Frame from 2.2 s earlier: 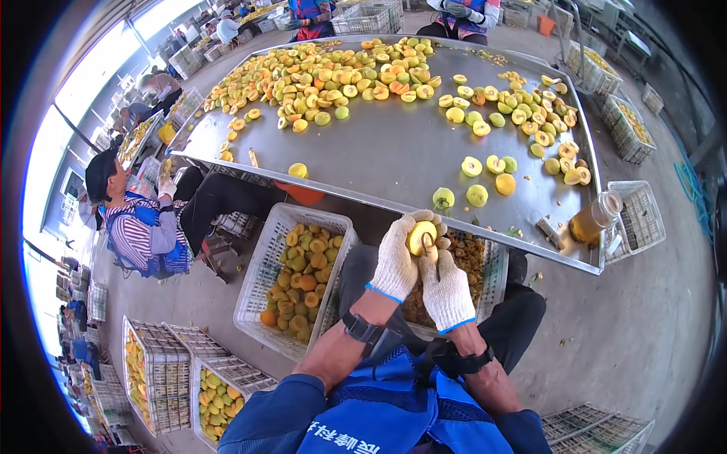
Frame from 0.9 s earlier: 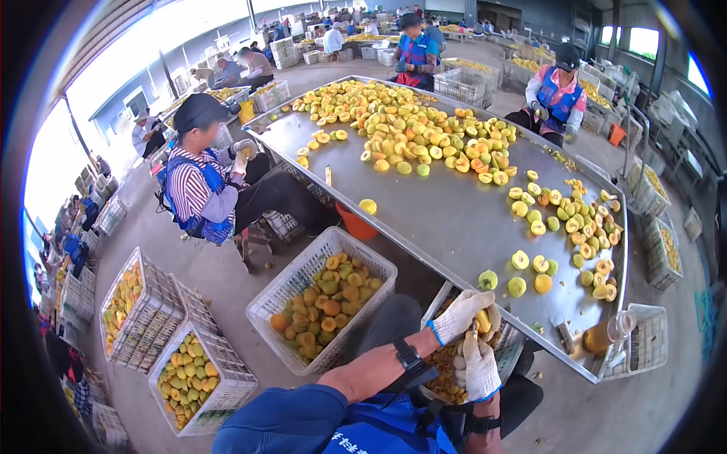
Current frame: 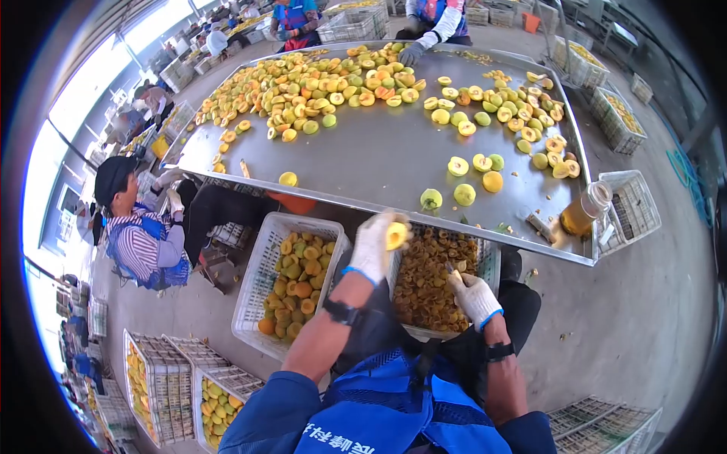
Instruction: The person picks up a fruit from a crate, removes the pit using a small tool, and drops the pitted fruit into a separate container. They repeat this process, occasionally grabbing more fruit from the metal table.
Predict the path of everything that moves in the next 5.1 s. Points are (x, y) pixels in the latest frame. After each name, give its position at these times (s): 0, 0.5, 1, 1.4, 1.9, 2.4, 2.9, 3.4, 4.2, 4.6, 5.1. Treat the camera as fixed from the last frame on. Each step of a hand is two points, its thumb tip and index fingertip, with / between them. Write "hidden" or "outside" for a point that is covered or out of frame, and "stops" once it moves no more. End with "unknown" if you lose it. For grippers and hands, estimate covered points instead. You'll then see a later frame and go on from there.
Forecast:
yellow-green peach half: (431, 200) (431, 200) (429, 187) (413, 216) (423, 226) (427, 234) (417, 243) (422, 245) (413, 237) (411, 240) (416, 243)
wooden-handled pitting tool: (456, 276) (446, 273) (462, 267) (440, 242) (432, 238) (432, 247) (424, 262) (454, 255) (431, 248) (424, 248) (423, 254)
left hand: (389, 212)/(402, 219) (427, 187)/(419, 185) (427, 174)/(436, 175) (400, 197)/(420, 197) (405, 205)/(428, 208) (406, 210)/(432, 218) (399, 218)/(426, 228) (418, 240)/(427, 232) (399, 220)/(418, 219) (400, 220)/(418, 225) (408, 228)/(420, 233)
right hand: (451, 276)/(456, 292) (440, 279)/(440, 289) (457, 267)/(455, 279) (439, 254)/(441, 256) (430, 245)/(434, 238) (428, 257)/(436, 242) (424, 272)/(427, 270) (447, 264)/(445, 269) (429, 260)/(436, 261) (421, 256)/(425, 255) (418, 266)/(426, 257)

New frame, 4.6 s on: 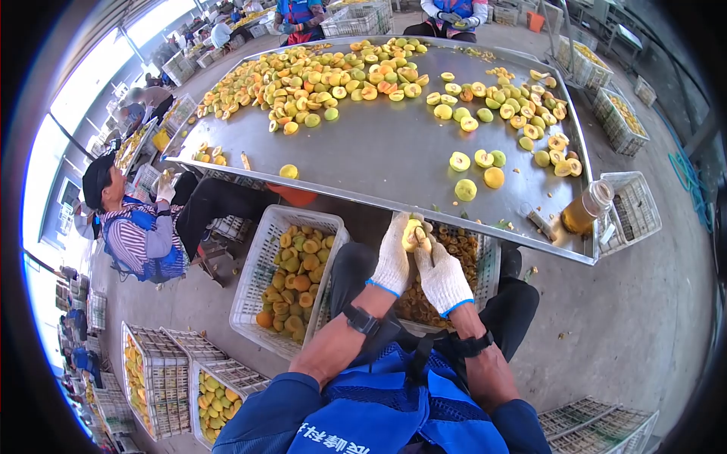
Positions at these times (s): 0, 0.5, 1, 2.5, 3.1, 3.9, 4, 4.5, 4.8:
yellow-green peach half: (411, 234) (416, 237) (418, 235) (436, 254) (430, 239) (280, 259) hidden hidden hidden
wooden-handled pitting tool: (424, 242) (423, 248) (424, 249) (431, 271) (453, 254) (444, 265) (447, 266) (461, 190) (461, 186)
left hand: (400, 213)/(418, 218) (408, 221)/(421, 226) (409, 218)/(424, 222) (441, 234)/(450, 252) (416, 215)/(438, 222) (281, 257)/(282, 255) (269, 261)/(272, 260) (313, 150)/(313, 158) (314, 128)/(307, 127)
right hand: (420, 250)/(425, 249) (417, 260)/(426, 251) (423, 259)/(427, 257) (439, 268)/(435, 293) (457, 261)/(453, 285) (447, 264)/(443, 282) (441, 267)/(441, 279) (452, 194)/(451, 198) (452, 187)/(452, 196)

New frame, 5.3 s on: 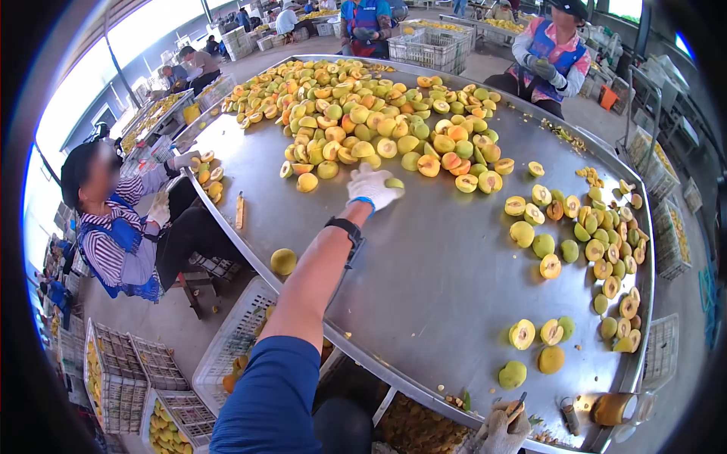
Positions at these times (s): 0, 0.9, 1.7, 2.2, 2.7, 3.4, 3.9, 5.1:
green-skinned peach half: (393, 184) outside outside outside outside outside outside outside
blemished yellow peach half: (370, 163) (464, 367) (463, 338) stops
wooden-handled pitting tool: (516, 410) outside outside outside outside outside outside outside
left hand: (402, 194)/(390, 180) outside/(447, 444) outside outside outside outside outside outside
right hand: (497, 410)/(496, 412) outside outside outside outside outside outside outside

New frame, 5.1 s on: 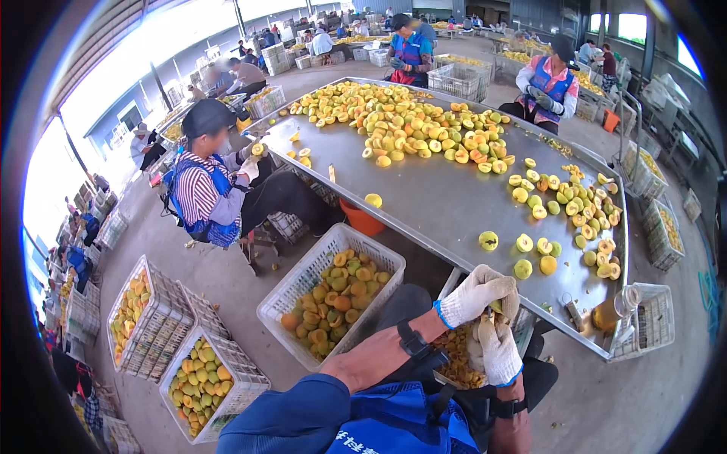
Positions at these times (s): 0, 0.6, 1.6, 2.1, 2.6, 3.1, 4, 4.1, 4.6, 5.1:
green-skinned peach half: (496, 305) (500, 312) (485, 290) (469, 288) (380, 273) hidden hidden hidden hidden hidden
blemished yellow peach half: (488, 241) (488, 241) (488, 241) (488, 241) (488, 241) (493, 242) (498, 287) (497, 292) (500, 304) (482, 299)
wooden-handled pitting tool: (490, 319) (491, 325) (510, 329) (506, 318) (495, 319) (504, 326) (519, 306) (526, 304) (513, 311) (492, 312)
left hand: (513, 281)/(509, 309) (513, 289)/(510, 314) (484, 281)/(493, 282) (465, 266)/(481, 279) (398, 236)/(397, 236) (493, 250)/(499, 235) (496, 263)/(511, 275) (495, 269)/(509, 281) (500, 293)/(504, 293) (470, 274)/(491, 287)
right hand: (480, 326)/(478, 336) (489, 328)/(486, 347) (509, 323)/(497, 336) (502, 319)/(492, 323) (492, 323)/(484, 327) (499, 329)/(494, 334) (510, 305)/(507, 302) (514, 303)/(520, 297) (502, 313)/(507, 307) (488, 317)/(495, 306)

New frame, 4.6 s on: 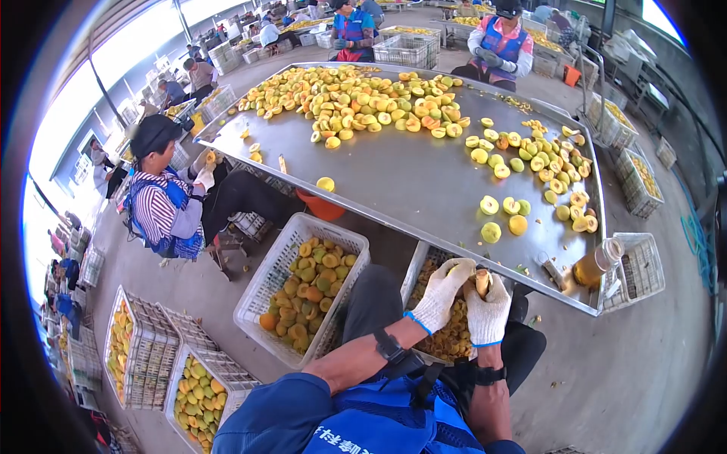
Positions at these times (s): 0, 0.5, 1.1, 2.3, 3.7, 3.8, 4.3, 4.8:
blemished yellow peach half: (467, 276) (448, 271) (452, 272) (460, 267) (464, 269) (463, 269) (465, 274) (464, 276)
wooden-handled pitting tool: (482, 281) (460, 285) (456, 284) (460, 290) stops
left hand: (464, 264)/(470, 263) (430, 248)/(455, 258) (441, 254)/(458, 261) (454, 248)/(471, 255) (457, 249)/(471, 257) (456, 250)/(472, 257) (462, 253)/(475, 264) (458, 259)/(471, 269)
right hand: (470, 285)/(474, 278) (455, 291)/(462, 278) (447, 295)/(459, 286) (450, 300)/(439, 302) (453, 292)/(447, 292) (451, 294)/(444, 296) stops

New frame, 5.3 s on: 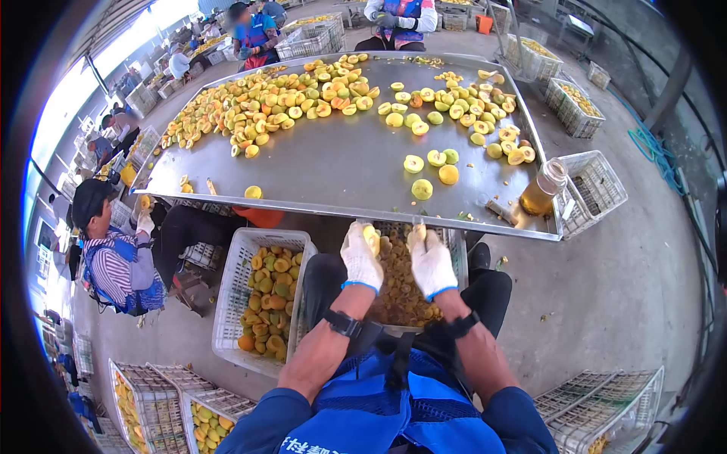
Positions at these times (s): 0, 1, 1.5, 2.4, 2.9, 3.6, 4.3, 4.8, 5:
blemished yellow peach half: (371, 238) (382, 249) (366, 237) (373, 243) (373, 244) (373, 253) (374, 247) (288, 235) (247, 268)
wooden-handled pitting tool: (420, 233) (460, 208) stops
gray-handled metal loop tool: (501, 212) (492, 206) (420, 221) (378, 256) (374, 262) (370, 268) (373, 266) (408, 254) (478, 217)
left hand: (354, 222)/(368, 225) (367, 231)/(382, 236) (349, 218)/(369, 221) (356, 224)/(373, 223) (359, 226)/(377, 228) (367, 233)/(386, 243) (363, 226)/(384, 232) (272, 220)/(285, 218) (236, 255)/(243, 257)
right hand: (413, 235)/(418, 239) (500, 214)/(505, 208) (427, 227)/(423, 224) (381, 269)/(390, 254) (377, 275)/(383, 271) (376, 278)/(372, 290) (379, 276)/(379, 291) (411, 268)/(413, 268) (475, 220)/(481, 228)

